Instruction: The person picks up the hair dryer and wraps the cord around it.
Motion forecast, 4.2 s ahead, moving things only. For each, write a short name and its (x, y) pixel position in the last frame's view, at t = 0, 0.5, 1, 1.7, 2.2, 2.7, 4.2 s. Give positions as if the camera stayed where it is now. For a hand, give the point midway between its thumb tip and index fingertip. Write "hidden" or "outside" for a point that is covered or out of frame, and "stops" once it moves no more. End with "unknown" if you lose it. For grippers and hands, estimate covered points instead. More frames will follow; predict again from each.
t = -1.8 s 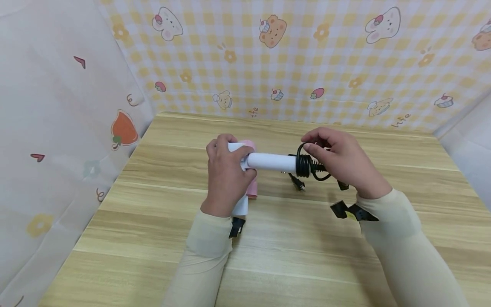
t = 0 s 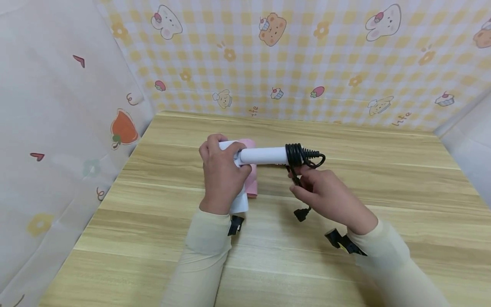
white hair dryer: (248, 157) (246, 156) (248, 157) (250, 158) (254, 160) (256, 161) (260, 158)
black power cord: (300, 164) (299, 163) (298, 154) (299, 157) (306, 162) (307, 167) (308, 163)
left hand: (242, 157) (240, 157) (243, 158) (245, 159) (249, 161) (251, 162) (254, 159)
right hand: (288, 186) (294, 188) (296, 173) (301, 155) (303, 149) (297, 152) (296, 169)

